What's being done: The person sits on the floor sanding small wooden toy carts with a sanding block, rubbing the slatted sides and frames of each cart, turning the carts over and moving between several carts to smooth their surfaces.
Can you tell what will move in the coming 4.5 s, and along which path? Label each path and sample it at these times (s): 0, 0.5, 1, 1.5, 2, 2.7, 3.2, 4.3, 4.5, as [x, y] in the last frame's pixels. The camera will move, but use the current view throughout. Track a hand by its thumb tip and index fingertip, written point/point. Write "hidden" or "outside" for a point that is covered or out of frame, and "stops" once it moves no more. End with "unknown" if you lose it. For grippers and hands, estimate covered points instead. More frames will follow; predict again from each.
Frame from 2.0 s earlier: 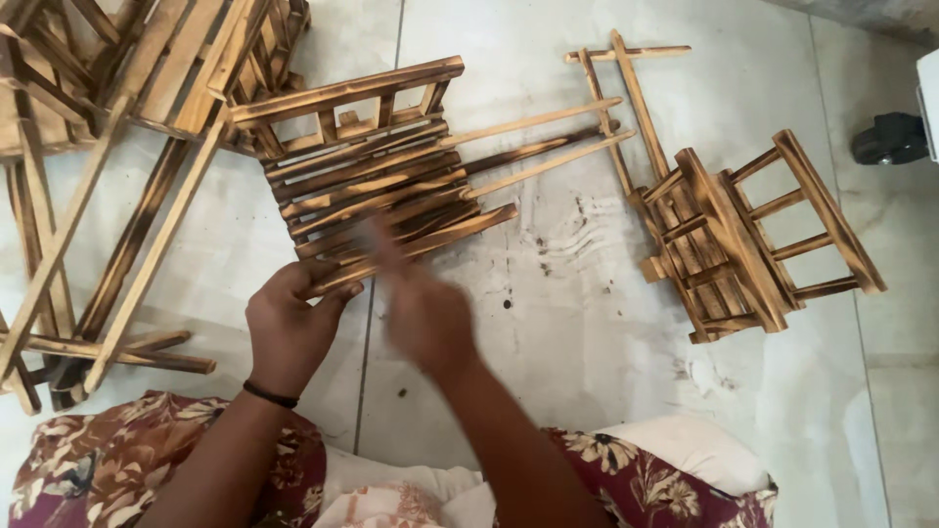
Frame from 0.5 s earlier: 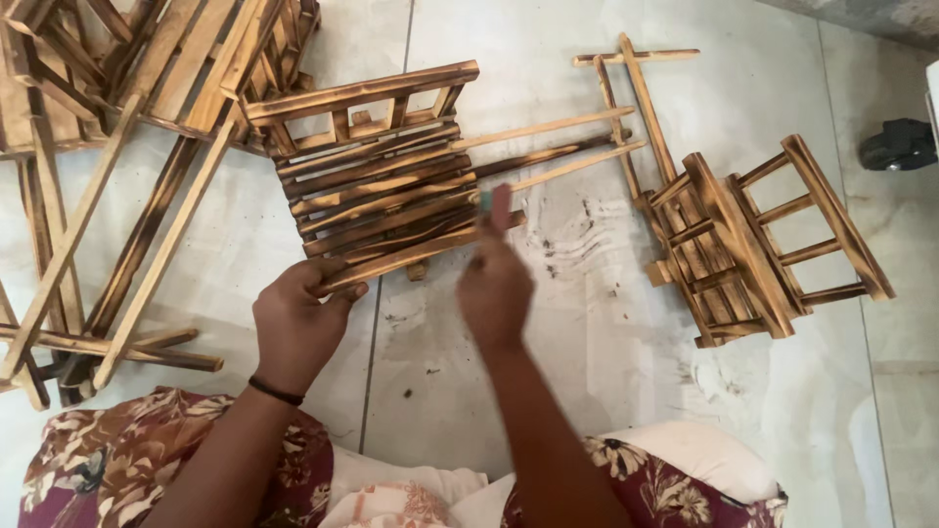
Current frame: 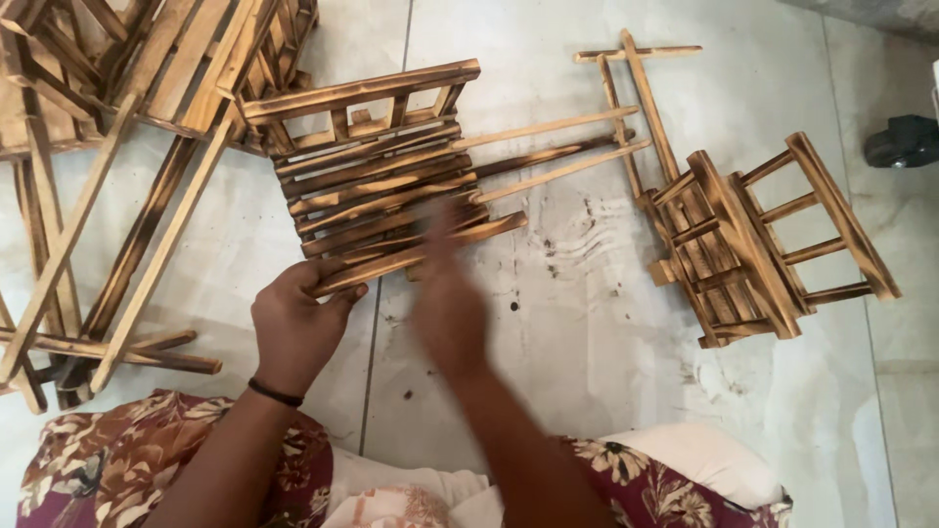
maroon sanding block: [439, 227] [373, 256] [357, 265] [431, 223] [494, 209] [369, 258] [346, 274] [504, 208] [346, 266]
right hand: [429, 289]/[419, 216] [424, 289]/[396, 231] [426, 292]/[396, 232] [450, 276]/[429, 209] [475, 265]/[469, 209] [414, 292]/[394, 240] [395, 303]/[358, 250] [467, 247]/[467, 191] [400, 291]/[378, 240]

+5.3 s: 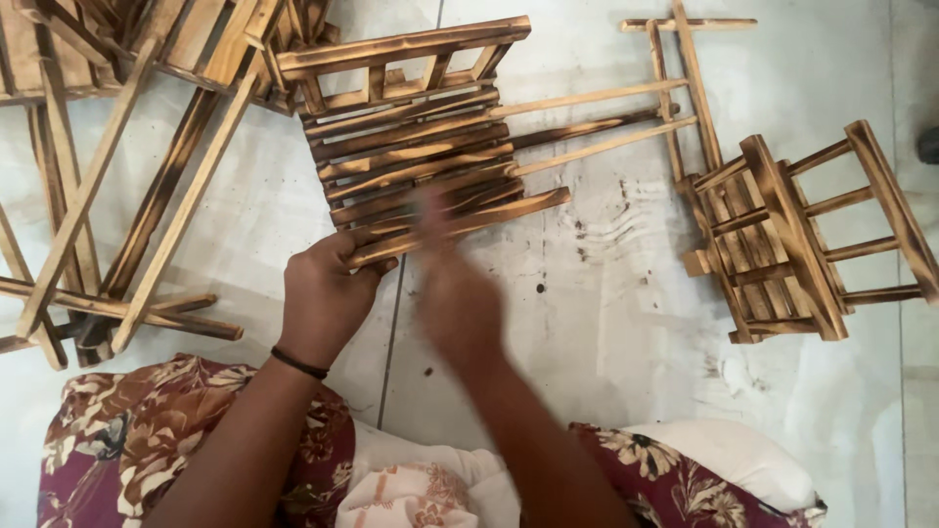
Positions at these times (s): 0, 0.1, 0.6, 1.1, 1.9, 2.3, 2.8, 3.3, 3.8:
scorched wooden toy cart: [423, 147] [423, 147] [422, 145] [422, 141] [418, 140] [406, 144] [396, 152] stops
maroon sanding block: [428, 214] [379, 238] [446, 201] [491, 194] [499, 182] [391, 244] [495, 190] [465, 201] [381, 267]
left hand: [385, 257]/[372, 241] [381, 255]/[369, 244] [396, 253]/[376, 230] [411, 249]/[395, 228] [428, 237]/[409, 236] [411, 246]/[398, 238] [393, 283]/[383, 254] [387, 274]/[381, 244] [390, 282]/[385, 264]
right hand: [461, 255]/[455, 199] [433, 262]/[416, 210] [462, 251]/[440, 209] [475, 252]/[450, 207] [494, 218]/[480, 182] [475, 252]/[451, 181] [485, 250]/[461, 209] [455, 246]/[440, 207] [425, 277]/[392, 252]

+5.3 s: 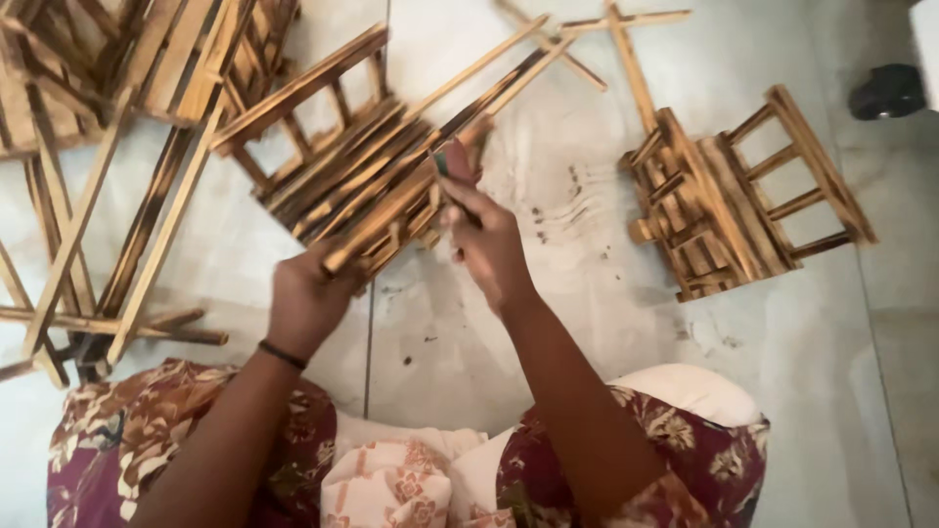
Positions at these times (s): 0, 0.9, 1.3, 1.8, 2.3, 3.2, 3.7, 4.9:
scorched wooden toy cart: [367, 169] [439, 189] [456, 190] [460, 188] [466, 188] [445, 181] [440, 177] [435, 162]
maroon sanding block: [455, 169] [497, 243] [539, 244] [581, 242] [500, 286] [507, 261] [506, 247] [451, 279]
left hand: [367, 264]/[356, 246] [369, 262]/[372, 249] [406, 274]/[404, 257] [408, 277]/[436, 263] [443, 287]/[461, 273] [458, 290]/[454, 280] [453, 286]/[453, 273] [438, 279]/[438, 253]
right hand: [455, 212]/[450, 180] [501, 266]/[513, 212] [523, 261]/[560, 226] [562, 269]/[598, 231] [511, 313]/[511, 269] [499, 285]/[505, 276] [504, 277]/[503, 263] [484, 286]/[484, 241]

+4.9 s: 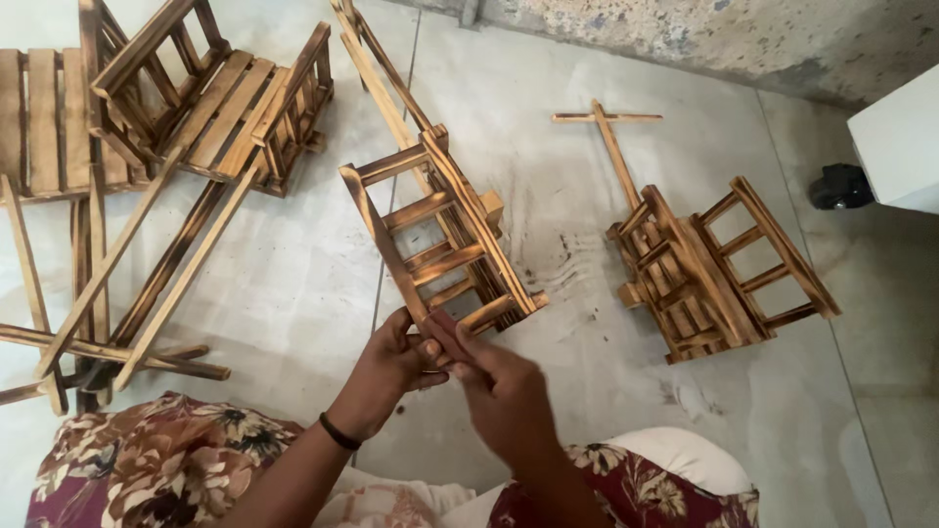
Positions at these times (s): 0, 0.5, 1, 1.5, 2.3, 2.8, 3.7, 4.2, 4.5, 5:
maroon sanding block: [449, 339] [513, 306] [468, 319] [456, 330] [485, 302] [452, 317] [487, 284] [499, 280] [511, 276] [435, 309]
left hand: [436, 340]/[437, 315] [440, 353]/[434, 313] [437, 356]/[434, 313] [440, 354]/[437, 315] [437, 351]/[432, 304] [434, 349]/[403, 285] [448, 332]/[429, 287] [449, 334]/[426, 284] [449, 331]/[429, 284] [441, 336]/[420, 285]
right hand: [480, 347]/[481, 304] [494, 340]/[498, 299] [484, 353]/[487, 310] [479, 346]/[473, 308] [486, 335]/[474, 289] [477, 337]/[469, 295] [481, 317]/[494, 287] [487, 315]/[495, 285] [491, 309]/[499, 278] [473, 322]/[480, 288]

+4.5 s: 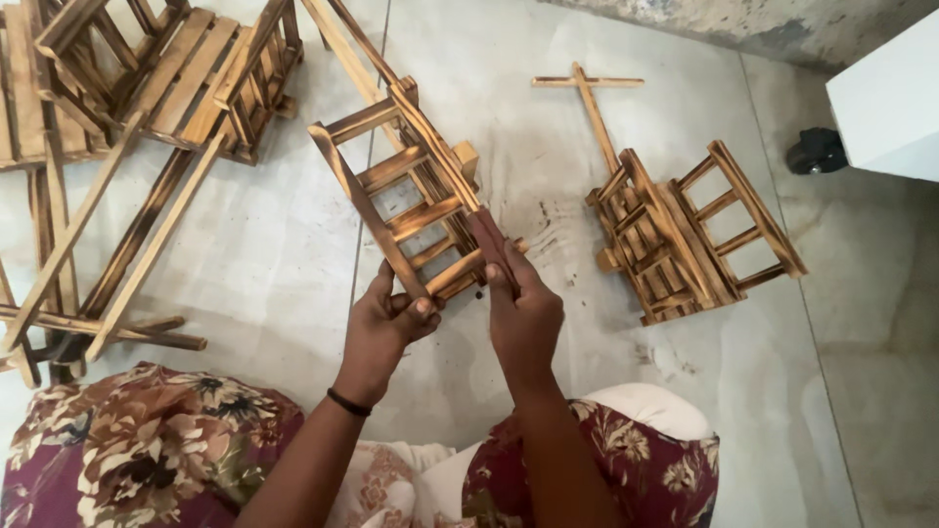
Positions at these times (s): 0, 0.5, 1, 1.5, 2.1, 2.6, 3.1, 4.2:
maroon sanding block: [490, 242] [415, 276] [475, 249] [465, 247] [462, 255] [410, 278] [478, 244] [491, 246]
right hand: [470, 276]/[479, 245] [453, 288]/[459, 255] [478, 282]/[485, 253] [461, 282]/[470, 251] [461, 285]/[466, 252] [450, 283]/[453, 246] [469, 283]/[470, 249] [468, 285]/[478, 266]

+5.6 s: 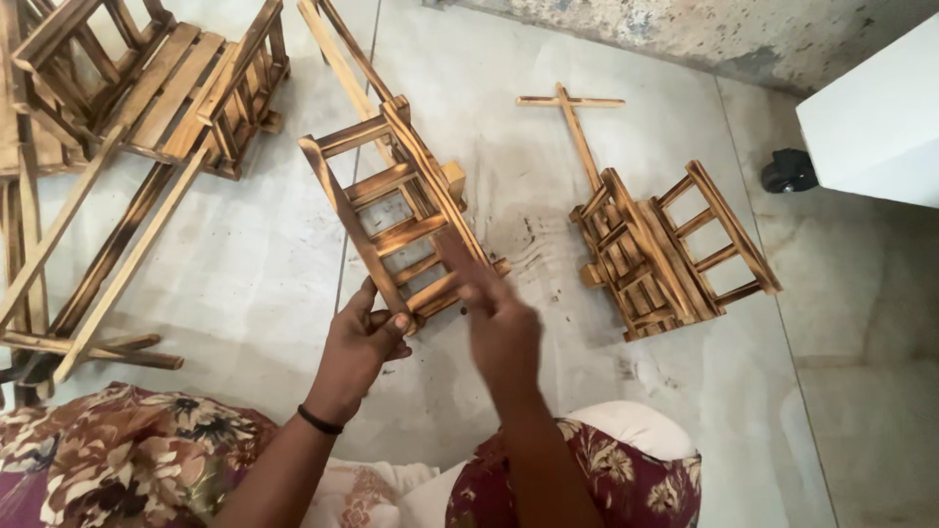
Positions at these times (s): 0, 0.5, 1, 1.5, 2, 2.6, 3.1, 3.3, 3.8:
scorched wooden toy cart: [402, 205] [406, 203] [408, 197] [390, 200] stops
maroon sanding block: [458, 260] [420, 287] [449, 275] [447, 266] [404, 284] [399, 276] [412, 271] [454, 246] [425, 267]
left hand: [404, 317]/[387, 272] [415, 316]/[369, 266] [413, 313]/[369, 260] [401, 302]/[364, 243] [390, 309]/[354, 251] [391, 306]/[356, 246] stops
right hand: [450, 294]/[461, 267] [445, 314]/[449, 286] [460, 313]/[457, 276] [440, 304]/[434, 282] [434, 311]/[413, 284] [447, 313]/[414, 272] [441, 315]/[410, 269] [443, 304]/[418, 252] [442, 316]/[421, 287]

